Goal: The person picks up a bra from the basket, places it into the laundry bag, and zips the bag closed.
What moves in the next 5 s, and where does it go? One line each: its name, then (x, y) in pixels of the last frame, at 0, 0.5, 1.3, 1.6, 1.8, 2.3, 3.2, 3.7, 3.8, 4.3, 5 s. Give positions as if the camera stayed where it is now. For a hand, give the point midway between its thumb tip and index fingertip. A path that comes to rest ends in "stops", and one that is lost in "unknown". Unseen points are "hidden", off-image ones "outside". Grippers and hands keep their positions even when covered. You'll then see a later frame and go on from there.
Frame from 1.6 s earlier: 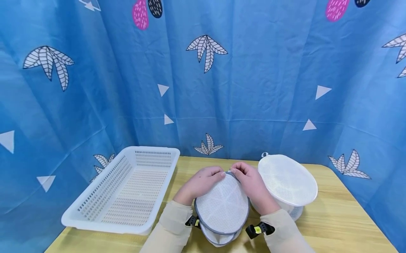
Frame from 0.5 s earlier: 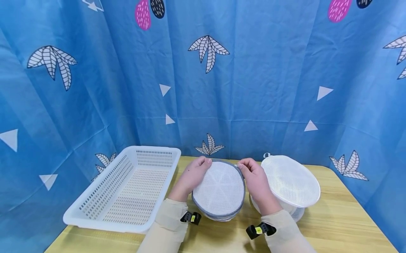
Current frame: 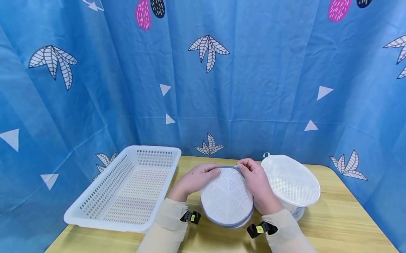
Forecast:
white mesh laundry bag with gray zipper: (226, 197) (227, 205) (225, 205) (222, 201) (221, 200) (220, 191) (226, 206) (225, 207) (225, 207) (223, 206) (217, 188)
left hand: (220, 170) (226, 178) (222, 179) (217, 175) (216, 172) (210, 165) (229, 178) (225, 180) (224, 180) (221, 179) (207, 162)
right hand: (235, 165) (230, 169) (228, 172) (229, 170) (230, 169) (236, 165) (229, 170) (228, 171) (228, 172) (228, 172) (236, 166)

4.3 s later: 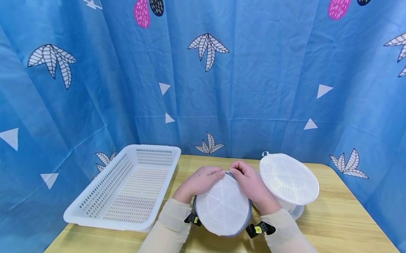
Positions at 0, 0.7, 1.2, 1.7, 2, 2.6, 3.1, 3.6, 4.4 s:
white mesh laundry bag with gray zipper: (223, 204) (216, 187) (223, 189) (224, 200) (223, 202) (222, 202) (220, 200) (217, 195) (219, 185)
left hand: (221, 178) (207, 161) (213, 162) (225, 170) (225, 172) (222, 173) (219, 171) (214, 165) (207, 158)
right hand: (228, 170) (235, 165) (238, 162) (232, 166) (230, 168) (229, 169) (229, 170) (231, 168) (239, 164)

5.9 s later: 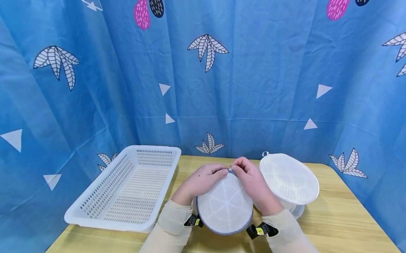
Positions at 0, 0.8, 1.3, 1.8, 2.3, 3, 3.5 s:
white mesh laundry bag with gray zipper: (225, 202) (222, 203) (220, 195) (220, 186) (214, 170) (216, 176) (216, 181)
left hand: (227, 172) (221, 174) (215, 166) (206, 156) (193, 146) (195, 153) (197, 158)
right hand: (230, 167) (230, 169) (233, 166) (236, 162) (234, 160) (232, 163) (231, 166)

